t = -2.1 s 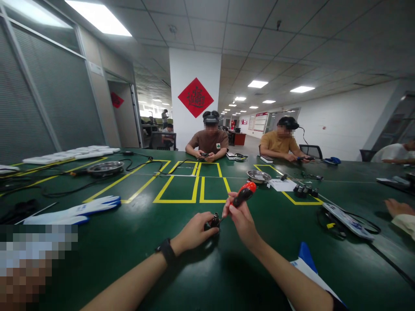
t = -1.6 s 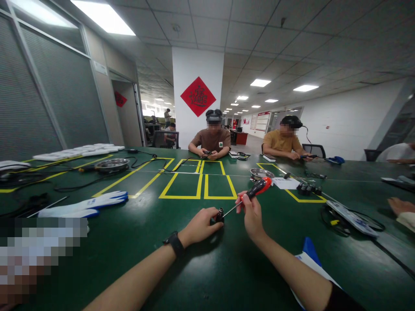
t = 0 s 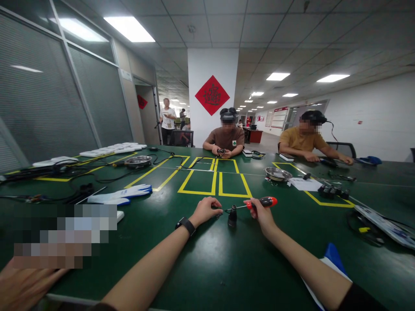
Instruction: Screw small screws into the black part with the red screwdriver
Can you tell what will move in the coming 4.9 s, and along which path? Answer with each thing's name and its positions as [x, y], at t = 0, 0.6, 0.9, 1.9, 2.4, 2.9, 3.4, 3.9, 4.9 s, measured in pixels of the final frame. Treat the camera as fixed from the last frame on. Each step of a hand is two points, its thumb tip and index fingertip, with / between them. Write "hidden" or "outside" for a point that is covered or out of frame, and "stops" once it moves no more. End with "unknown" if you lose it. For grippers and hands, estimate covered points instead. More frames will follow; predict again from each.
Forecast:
red and black screwdriver: [258, 203] [256, 204] [257, 204] [262, 202] [245, 222] [242, 201] stops
small screw: [226, 210] [223, 213] [223, 213] hidden hidden hidden [237, 213] hidden hidden
left hand: [223, 212]/[220, 208] [222, 212]/[220, 208] [222, 212]/[220, 208] [224, 206]/[223, 207] [217, 197]/[221, 203] [230, 209]/[230, 212] [235, 217]/[234, 221] [232, 214]/[231, 218] [239, 227]/[233, 216]
right hand: [253, 198]/[247, 202] [250, 200]/[244, 204] [252, 199]/[246, 203] [258, 195]/[249, 196] [247, 217]/[240, 216] [248, 206]/[244, 200] [243, 218]/[238, 216] [243, 214]/[241, 213] [237, 222]/[237, 223]

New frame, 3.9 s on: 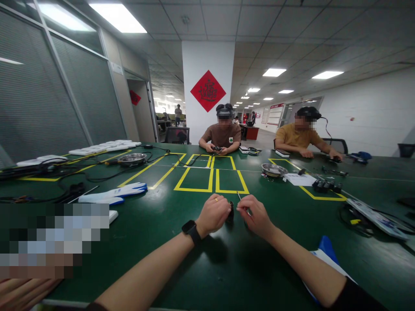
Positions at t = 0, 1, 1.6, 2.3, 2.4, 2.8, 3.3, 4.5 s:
red and black screwdriver: [246, 210] [246, 210] [246, 210] [246, 210] [246, 210] [246, 210] [247, 213] [254, 188]
small black part: [230, 213] [228, 211] [227, 210] [227, 210] [227, 210] [227, 209] [225, 206] [225, 207]
left hand: [230, 210]/[229, 214] [237, 223]/[230, 212] [237, 224]/[228, 212] [237, 224]/[228, 212] [237, 224]/[228, 212] [237, 221]/[229, 211] [232, 210]/[230, 207] [234, 214]/[231, 207]
right hand: [240, 210]/[239, 209] [235, 218]/[235, 219] [236, 218]/[235, 217] [234, 218]/[234, 218] [234, 218]/[234, 217] [236, 215]/[238, 216] [242, 216]/[242, 202] [257, 183]/[253, 185]

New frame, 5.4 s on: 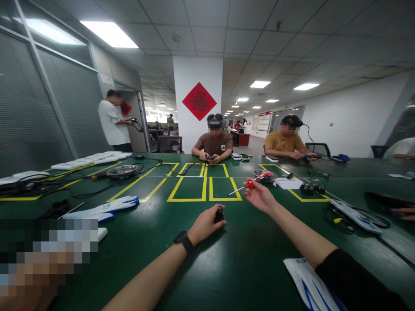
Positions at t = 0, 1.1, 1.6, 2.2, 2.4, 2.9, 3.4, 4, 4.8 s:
red and black screwdriver: [249, 185] [256, 194] [250, 201] [243, 199] [242, 199] [242, 197] [243, 197] [244, 198] [249, 197]
left hand: [225, 224]/[225, 208] [228, 225]/[226, 216] [228, 222]/[227, 216] [227, 220]/[225, 219] [227, 221]/[225, 219] [227, 222]/[225, 218] [226, 224]/[226, 216] stops
right hand: [252, 180]/[249, 179] [253, 196]/[247, 196] [241, 204]/[239, 203] [237, 207]/[234, 198] [233, 208]/[233, 203] [236, 205]/[233, 198] [236, 205]/[234, 197] [234, 206]/[236, 202] [239, 200]/[240, 196]

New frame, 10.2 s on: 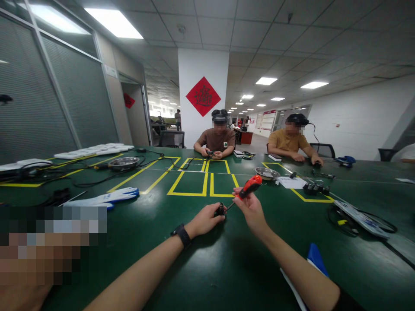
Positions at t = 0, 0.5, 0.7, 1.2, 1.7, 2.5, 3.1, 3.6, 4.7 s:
red and black screwdriver: [246, 189] [248, 189] [249, 192] [252, 195] [249, 196] [250, 196] [251, 196] [249, 192] [262, 195]
right hand: [236, 199]/[237, 191] [240, 196]/[237, 192] [238, 199]/[236, 196] [240, 199]/[237, 198] [237, 201]/[234, 199] [237, 202]/[235, 199] [238, 202]/[236, 199] [242, 198]/[243, 184] [266, 187]/[259, 195]

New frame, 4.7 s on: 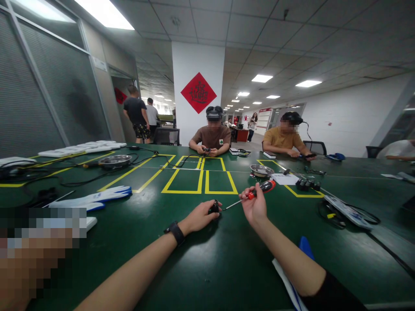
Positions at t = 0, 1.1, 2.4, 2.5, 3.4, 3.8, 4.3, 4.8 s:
red and black screwdriver: [255, 192] [249, 197] [242, 198] [241, 198] [242, 198] [244, 194] [225, 219] [226, 222]
left hand: [219, 215]/[223, 207] [207, 199]/[211, 196] [207, 208]/[210, 206] [208, 209]/[209, 208] [210, 208]/[211, 206] [207, 200]/[210, 204] [203, 191]/[206, 193] [215, 208]/[215, 212]
right hand: [259, 183]/[253, 191] [242, 193]/[244, 196] [234, 196]/[236, 201] [235, 196]/[237, 200] [236, 195]/[237, 200] [236, 193]/[235, 192] [229, 213]/[220, 213] [220, 208]/[216, 207]

